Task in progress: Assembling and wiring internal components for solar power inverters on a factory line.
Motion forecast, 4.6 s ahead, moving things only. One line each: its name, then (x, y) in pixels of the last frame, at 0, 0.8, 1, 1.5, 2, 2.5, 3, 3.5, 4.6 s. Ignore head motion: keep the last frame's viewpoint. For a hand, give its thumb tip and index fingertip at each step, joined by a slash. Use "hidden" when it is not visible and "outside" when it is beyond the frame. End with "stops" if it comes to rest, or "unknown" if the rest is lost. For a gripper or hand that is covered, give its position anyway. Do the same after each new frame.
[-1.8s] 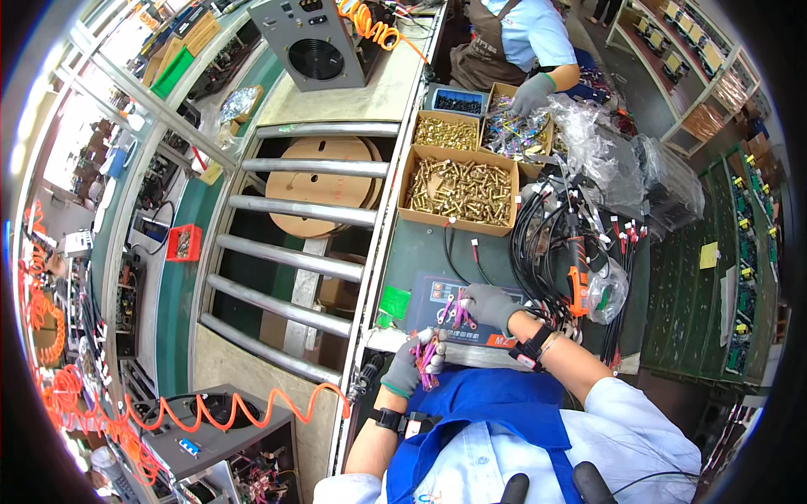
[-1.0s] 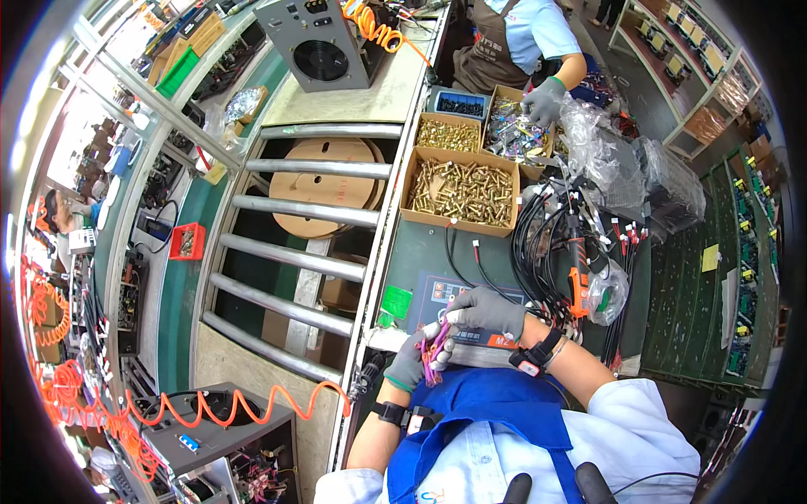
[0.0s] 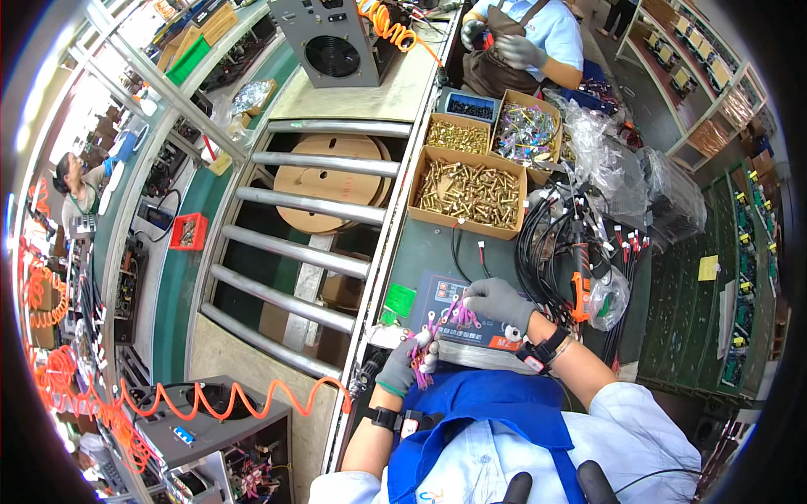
bunch of purple wires with ring terminals: (421, 358) (421, 361) (422, 361) (439, 362) (428, 358) (442, 354) (448, 354) (442, 352) (442, 358)
left hand: (424, 332)/(434, 337) (423, 333)/(433, 338) (425, 335)/(435, 339) (455, 336)/(462, 342) (426, 324)/(438, 331) (443, 322)/(455, 324) (443, 315)/(455, 322) (440, 318)/(462, 325) (449, 327)/(460, 336)
right hand: (464, 304)/(465, 305) (472, 294)/(469, 294) (472, 302)/(473, 302) (447, 328)/(449, 329) (462, 290)/(469, 280) (452, 307)/(451, 308) (444, 324)/(443, 320) (465, 300)/(471, 287) (459, 334)/(455, 324)

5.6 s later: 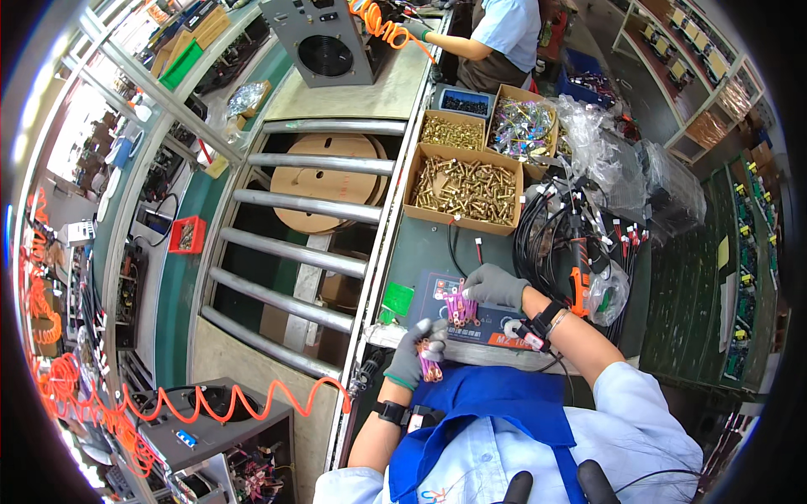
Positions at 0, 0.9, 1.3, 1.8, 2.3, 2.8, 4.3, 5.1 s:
bunch of purple wires with ring terminals: (429, 360) (440, 322) (444, 321) (446, 324) (442, 332) (426, 335) (421, 340) (435, 332)
left hand: (424, 320)/(443, 322) (430, 299)/(428, 281) (434, 300)/(433, 281) (440, 306)/(442, 290) (436, 311)/(442, 304) (417, 311)/(419, 294) (411, 317)/(412, 300) (428, 315)/(428, 288)
right hand: (462, 295)/(461, 293) (441, 323)/(451, 329) (450, 313)/(455, 315) (446, 312)/(456, 315) (455, 310)/(461, 312) (446, 320)/(458, 313) (464, 300)/(466, 306) (451, 309)/(453, 310)

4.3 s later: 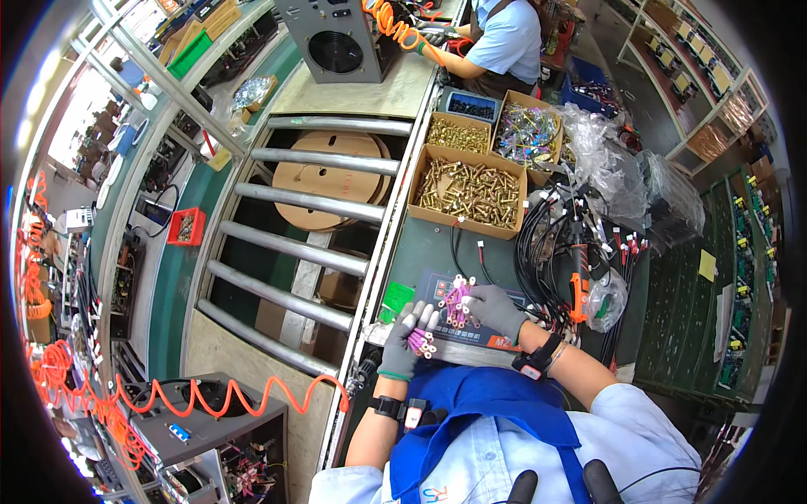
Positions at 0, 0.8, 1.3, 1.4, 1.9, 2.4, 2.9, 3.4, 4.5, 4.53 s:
bunch of purple wires with ring terminals: (420, 340) (434, 333) (434, 331) (435, 332) (428, 333) (431, 327) (426, 328) (458, 303) (459, 291) (460, 289)
left hand: (411, 317)/(412, 301) (428, 316)/(428, 288) (427, 316)/(427, 285) (428, 314)/(428, 284) (420, 317)/(415, 286) (427, 310)/(424, 283) (416, 317)/(411, 289) (427, 298)/(429, 266) (466, 310)/(444, 278) (467, 307)/(443, 276)
right hand: (464, 302)/(466, 308) (452, 310)/(453, 311) (438, 334)/(443, 328) (438, 332)/(441, 329) (453, 305)/(457, 308) (436, 329)/(440, 334) (459, 295)/(455, 302) (484, 314)/(486, 310) (477, 309)/(489, 281) (477, 309)/(490, 281)

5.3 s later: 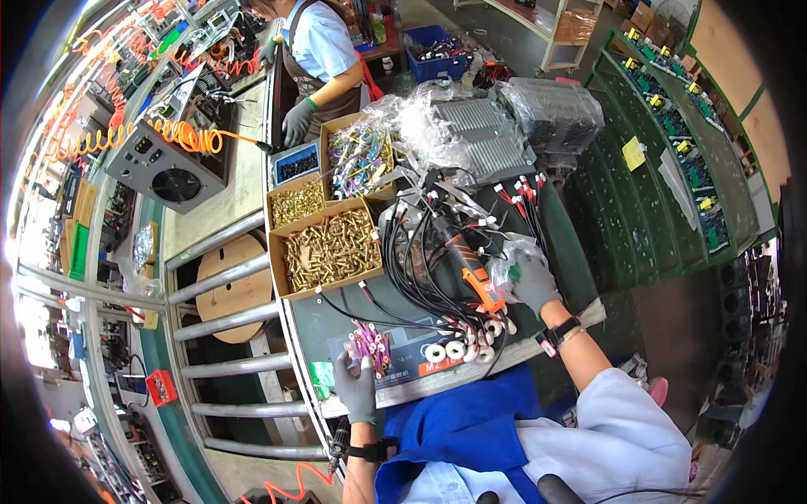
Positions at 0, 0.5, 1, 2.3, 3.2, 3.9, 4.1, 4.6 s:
clear plastic bag with green label: (514, 267) (518, 272) (524, 294) (402, 337) (369, 356) (373, 350) (375, 347) (380, 343)
left hand: (368, 359)/(347, 353) (388, 358)/(372, 346) (493, 321)/(464, 283) (382, 355)/(375, 336) (363, 371)/(371, 367) (377, 367)/(382, 361) (379, 363)/(388, 366) (383, 360)/(381, 348)
right hand: (517, 275)/(520, 262) (534, 272)/(541, 253) (558, 272)/(557, 265) (420, 309)/(430, 252) (394, 333)/(385, 289) (398, 328)/(388, 282) (401, 322)/(391, 278) (402, 318)/(393, 277)

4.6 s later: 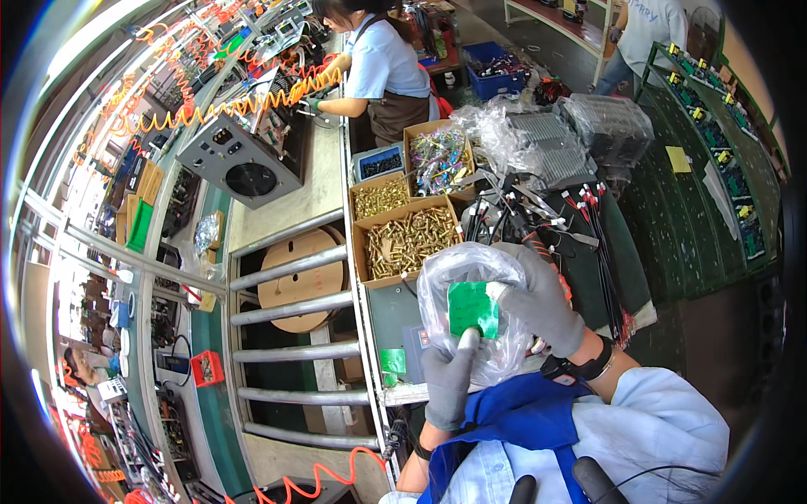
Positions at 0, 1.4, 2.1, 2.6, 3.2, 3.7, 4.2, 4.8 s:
clear plastic bag with green label: (474, 314) (377, 332) (395, 312) (411, 303) (395, 310) stops
left hand: (470, 335)/(467, 326) (357, 358)/(348, 350) (396, 324)/(390, 320) (420, 301)/(412, 293) (406, 348)/(377, 337) (430, 437)/(409, 430) outside outside
right hand: (498, 289)/(489, 254) (407, 284)/(406, 272) (408, 276)/(416, 271) (410, 274)/(419, 267) (405, 278)/(410, 267) (412, 325)/(395, 316) (446, 348)/(418, 342) outside

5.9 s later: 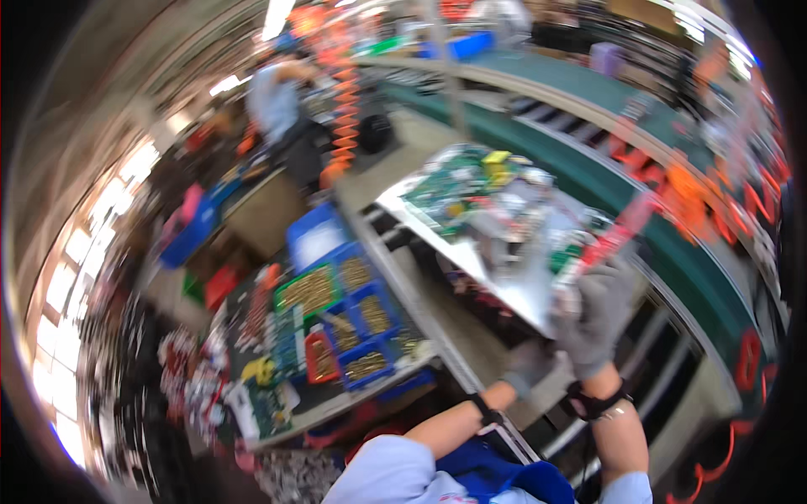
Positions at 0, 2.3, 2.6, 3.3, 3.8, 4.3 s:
open gray inverter chassis with circuit boards: (511, 239) (438, 187) (438, 185) (428, 187) (421, 185) (421, 190)
left hand: (555, 355)/(551, 348) outside (381, 495)/(385, 497) (452, 418)/(449, 416) (450, 415)/(448, 414) (314, 361)/(317, 356)
right hand: (571, 299)/(576, 287) (443, 170)/(444, 159) (445, 173)/(444, 159) (441, 180)/(437, 165) (449, 195)/(451, 166) (682, 337)/(693, 334)

